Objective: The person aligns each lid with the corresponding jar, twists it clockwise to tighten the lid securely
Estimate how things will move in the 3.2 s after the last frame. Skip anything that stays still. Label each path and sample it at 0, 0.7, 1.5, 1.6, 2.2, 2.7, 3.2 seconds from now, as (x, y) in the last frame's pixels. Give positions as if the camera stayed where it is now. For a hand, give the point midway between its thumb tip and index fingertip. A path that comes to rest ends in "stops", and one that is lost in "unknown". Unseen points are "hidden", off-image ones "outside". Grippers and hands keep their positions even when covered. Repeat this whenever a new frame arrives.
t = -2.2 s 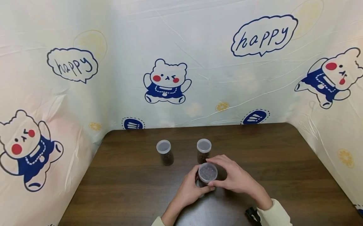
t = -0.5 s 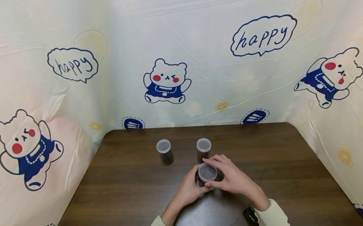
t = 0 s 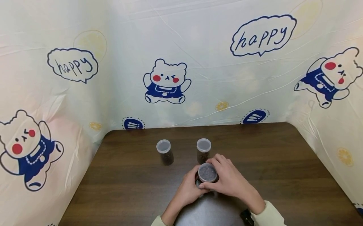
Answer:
clear plastic jar with dark contents: (204, 180) (203, 179) (206, 177) (208, 177) (222, 167) (231, 160) (236, 153)
round translucent plastic lid: (208, 172) (207, 172) (210, 171) (212, 170) (227, 160) (236, 153) (241, 148)
left hand: (205, 178) (205, 178) (208, 177) (210, 176) (220, 167) (230, 160) (235, 154)
right hand: (198, 175) (198, 175) (202, 175) (204, 174) (220, 164) (229, 157) (235, 149)

